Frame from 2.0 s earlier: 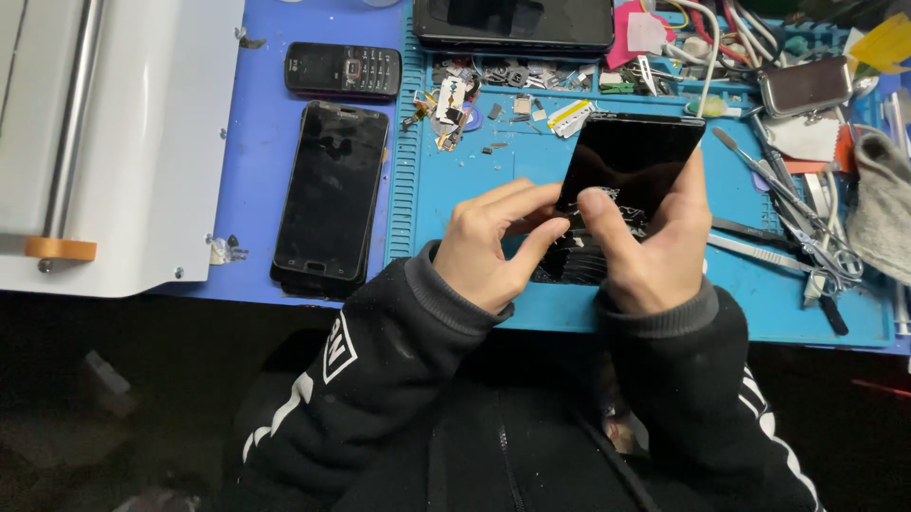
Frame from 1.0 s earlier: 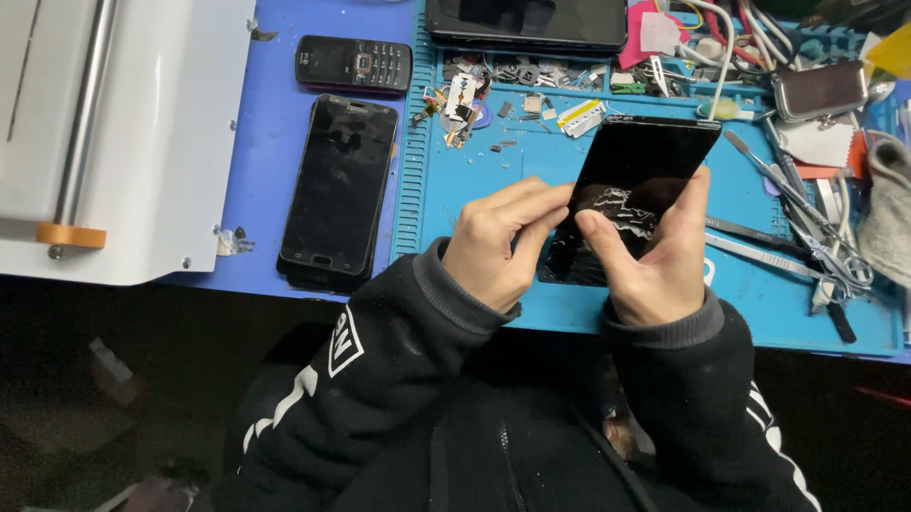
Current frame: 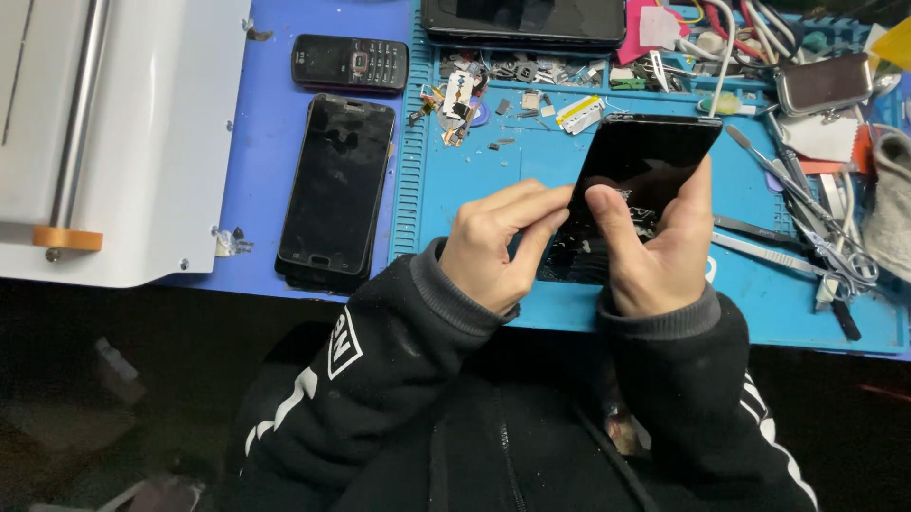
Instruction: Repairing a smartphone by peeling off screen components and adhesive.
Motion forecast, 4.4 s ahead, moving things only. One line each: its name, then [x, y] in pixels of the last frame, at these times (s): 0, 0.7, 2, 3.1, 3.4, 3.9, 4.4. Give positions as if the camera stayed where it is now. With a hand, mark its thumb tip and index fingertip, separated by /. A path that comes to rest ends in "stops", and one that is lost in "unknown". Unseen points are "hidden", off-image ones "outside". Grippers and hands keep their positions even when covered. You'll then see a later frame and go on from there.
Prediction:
right hand: [595, 187]/[645, 143] [586, 196]/[638, 150] [595, 200]/[625, 163] [601, 196]/[625, 173] [585, 224]/[635, 159] [577, 226]/[630, 161] [577, 225]/[628, 159]

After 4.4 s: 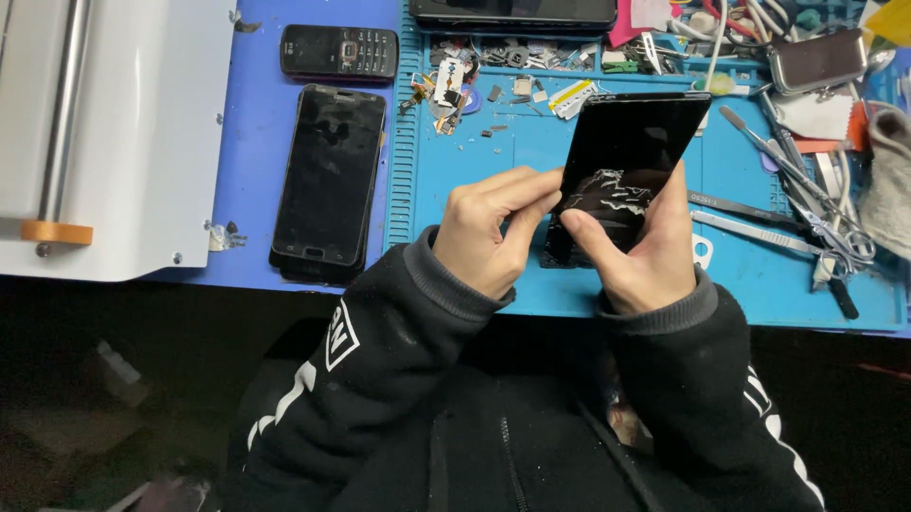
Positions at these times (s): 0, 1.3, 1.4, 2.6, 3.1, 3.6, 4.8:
right hand: [570, 211]/[620, 142] [592, 199]/[625, 148] [595, 196]/[624, 151] [582, 193]/[612, 154] [582, 190]/[613, 145] [574, 204]/[611, 152] [554, 209]/[611, 152]

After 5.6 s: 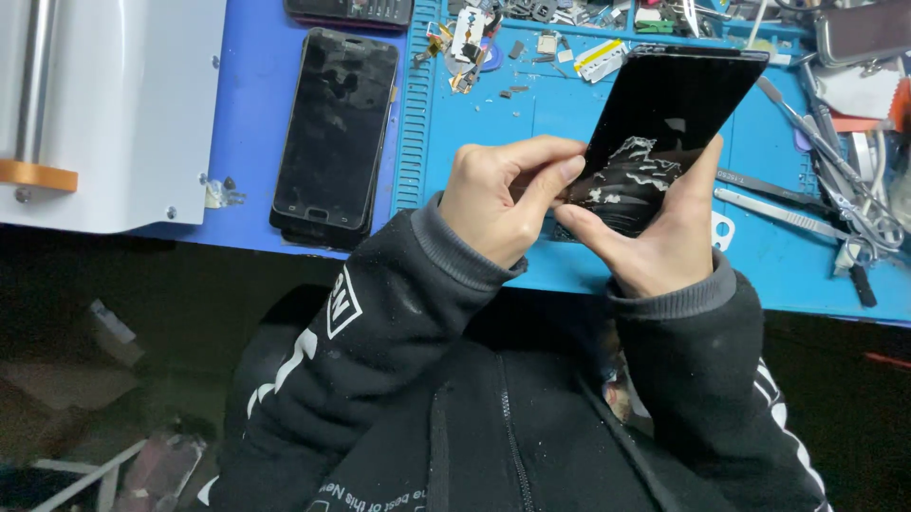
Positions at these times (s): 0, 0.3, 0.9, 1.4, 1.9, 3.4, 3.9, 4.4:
left hand: [574, 165]/[582, 150] [575, 166]/[582, 150] [594, 178]/[591, 164] [593, 181]/[578, 178] [589, 174]/[584, 162] stops
right hand: [562, 209]/[651, 126] [569, 203]/[653, 123] [640, 132]/[657, 116] [625, 169]/[653, 116] [643, 140]/[651, 103] [630, 133]/[646, 109] [649, 126]/[648, 104] [657, 134]/[653, 104]

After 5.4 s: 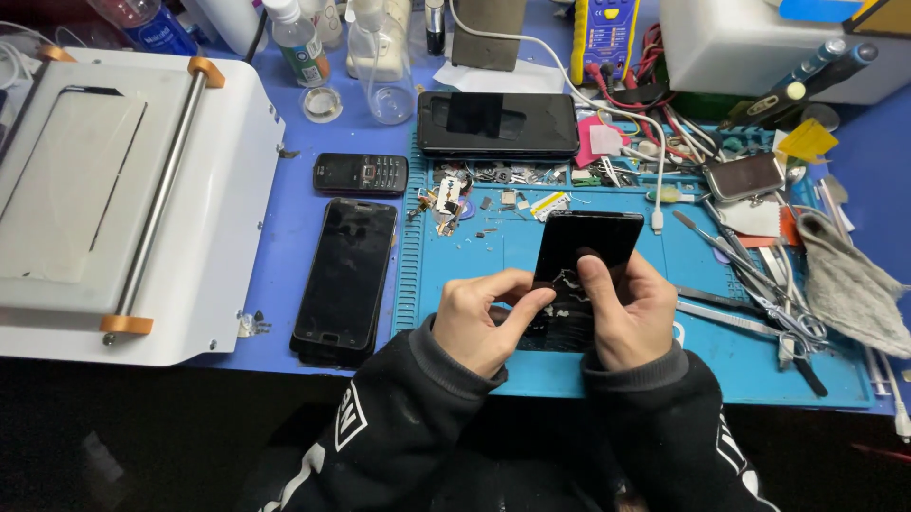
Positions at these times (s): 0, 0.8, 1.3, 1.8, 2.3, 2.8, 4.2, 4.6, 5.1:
right hand: [586, 271]/[586, 247] [574, 282]/[580, 253] [572, 275]/[579, 250] [575, 267]/[581, 244] [585, 270]/[583, 252] [588, 270]/[586, 255] [569, 281]/[577, 259] [564, 270]/[574, 251] [567, 268]/[574, 252]

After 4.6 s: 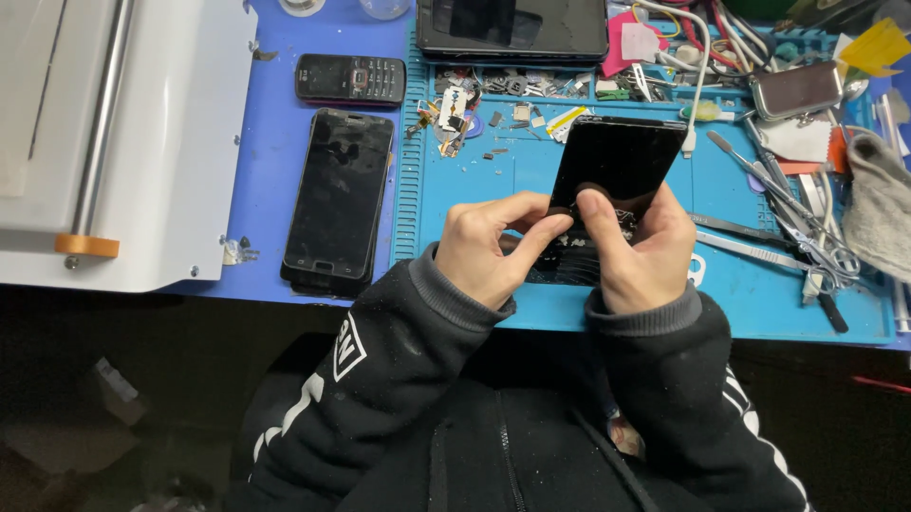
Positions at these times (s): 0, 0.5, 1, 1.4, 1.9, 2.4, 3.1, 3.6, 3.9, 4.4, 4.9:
right hand: [585, 196]/[597, 174] [588, 193]/[596, 176] [593, 192]/[602, 176] [592, 197]/[595, 177] [595, 201]/[599, 178] [596, 204]/[600, 180] [586, 193]/[598, 175] [597, 198]/[601, 177] [579, 213]/[595, 185] [585, 200]/[600, 181] [594, 198]/[598, 180]

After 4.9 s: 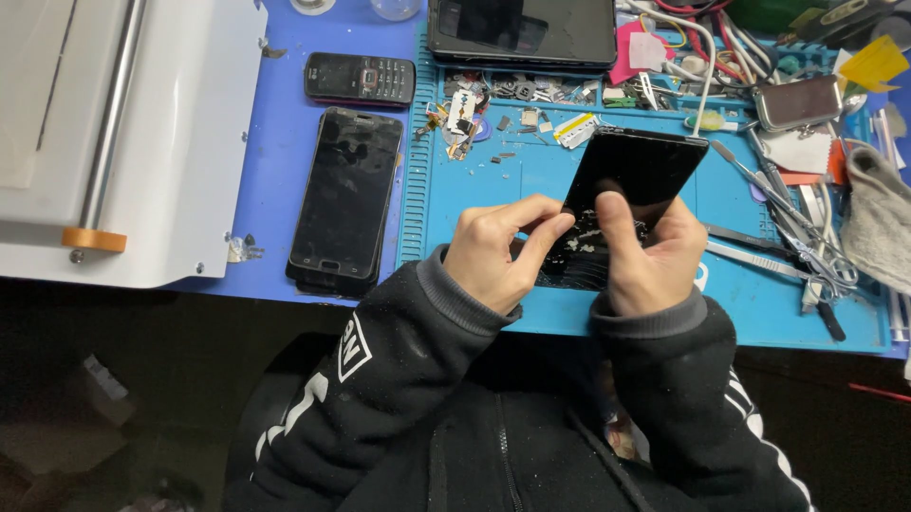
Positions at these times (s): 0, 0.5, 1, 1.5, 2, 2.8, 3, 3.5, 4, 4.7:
right hand: [604, 203]/[608, 186] [594, 224]/[607, 200] [586, 220]/[603, 192] [585, 210]/[601, 188] [586, 209]/[598, 189] [585, 226]/[602, 196] [590, 214]/[599, 192] [598, 222]/[609, 188] [598, 223]/[616, 183] [608, 227]/[620, 185]

